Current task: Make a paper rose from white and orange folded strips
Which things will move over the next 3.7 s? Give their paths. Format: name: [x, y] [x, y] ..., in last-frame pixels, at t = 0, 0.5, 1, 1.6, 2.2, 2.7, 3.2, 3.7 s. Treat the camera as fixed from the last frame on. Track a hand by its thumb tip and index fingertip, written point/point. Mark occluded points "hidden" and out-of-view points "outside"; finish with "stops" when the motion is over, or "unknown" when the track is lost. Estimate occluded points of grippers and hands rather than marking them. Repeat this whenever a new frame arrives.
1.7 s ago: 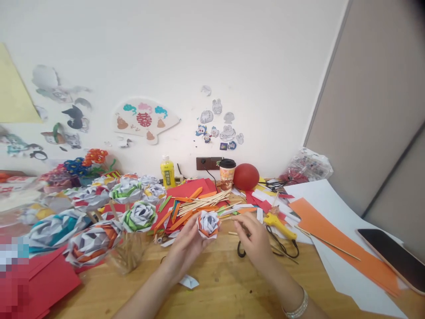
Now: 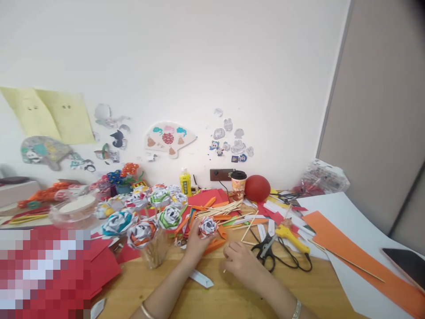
white and orange paper rose: hidden [208, 228] [212, 229] [226, 238] [218, 239] [213, 228] [211, 226] [214, 229]
wooden skewer: [242, 240] [232, 248] stops
yellow hot glue gun: [290, 236] [290, 236] [290, 236] [290, 236] [290, 236] [285, 229] [277, 207] [251, 235]
right hand: [222, 264]/[225, 265] [221, 273]/[219, 272] [231, 251]/[224, 241] [230, 241]/[227, 232] [240, 237]/[234, 231] [288, 235]/[288, 232] [274, 212]/[268, 214] [248, 240]/[242, 241]

